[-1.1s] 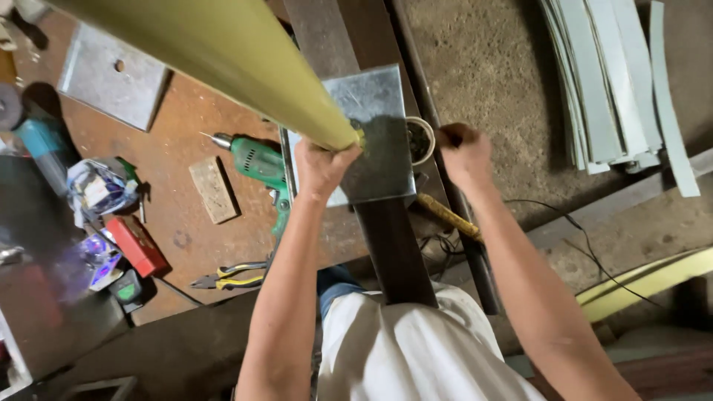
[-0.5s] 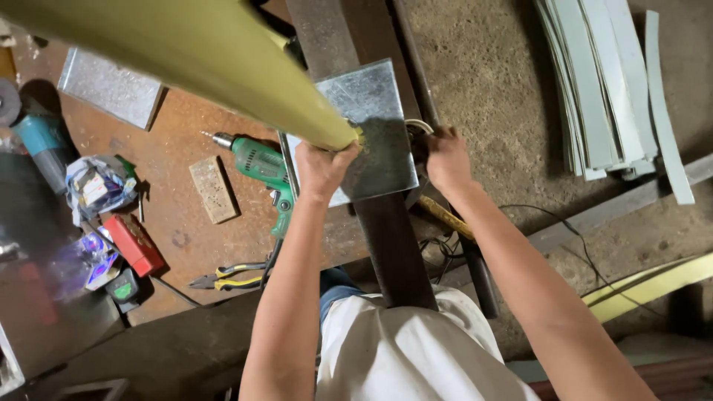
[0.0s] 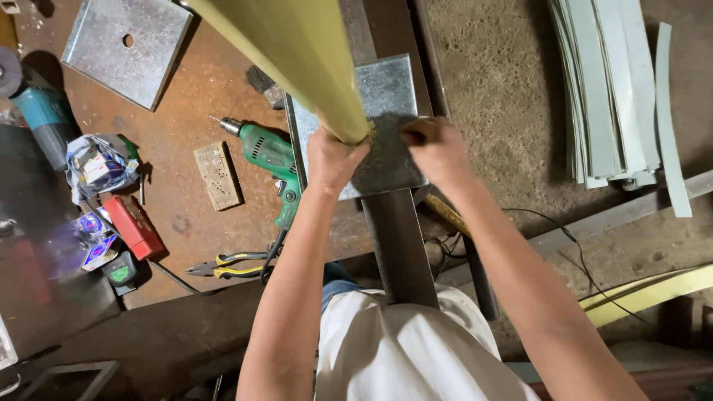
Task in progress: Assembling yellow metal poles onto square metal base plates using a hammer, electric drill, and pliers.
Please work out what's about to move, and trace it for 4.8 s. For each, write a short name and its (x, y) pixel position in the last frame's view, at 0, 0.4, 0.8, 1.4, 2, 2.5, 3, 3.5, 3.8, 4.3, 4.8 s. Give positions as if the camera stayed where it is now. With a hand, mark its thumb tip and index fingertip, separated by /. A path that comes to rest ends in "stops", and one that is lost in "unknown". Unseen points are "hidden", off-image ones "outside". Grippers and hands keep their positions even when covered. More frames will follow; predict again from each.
long yellow metal pole: (303, 58) (319, 61) (274, 45) (271, 43) (309, 59) (320, 68) (340, 66) (338, 68) (339, 70) (345, 70) (339, 68)
yellow-handled hammer: (448, 215) (448, 215) (448, 215) (448, 215) (448, 215) (448, 215) (448, 215) (448, 215) (448, 215) (455, 223) (431, 196)
left hand: (370, 138)/(355, 122) (367, 141)/(342, 111) (370, 139)/(356, 127) (369, 141)/(356, 128) (367, 143)/(351, 125) (362, 145)/(339, 113) (361, 148)/(336, 116) (364, 149)/(337, 115) (364, 149)/(336, 116) (371, 145)/(339, 124) (365, 148)/(339, 130)
right hand: (407, 134)/(407, 130) (393, 133)/(391, 134) (440, 140)/(435, 132) (436, 133)/(434, 134) (431, 131)/(428, 132) (381, 132)/(381, 134) (390, 123)/(390, 123) (381, 139)/(380, 135) (380, 139)/(377, 133) (478, 244)/(473, 220) (430, 207)/(439, 216)

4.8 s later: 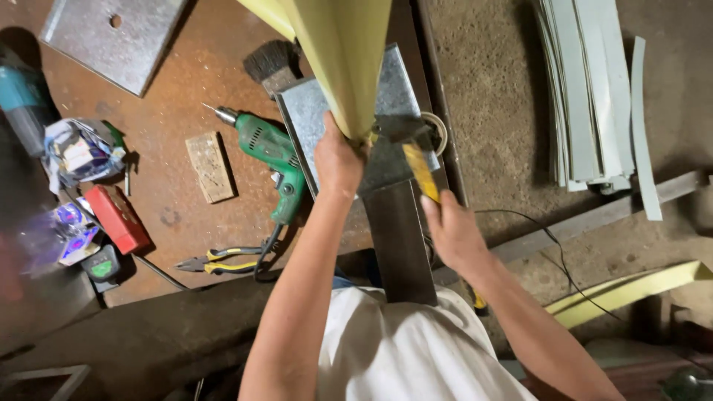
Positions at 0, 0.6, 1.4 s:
long yellow metal pole: (345, 58) (376, 54) (387, 49)
yellow-handled hammer: (430, 193) (424, 167) (399, 130)
right hand: (431, 203)/(438, 212) (407, 173)/(421, 179) (389, 142)/(395, 135)

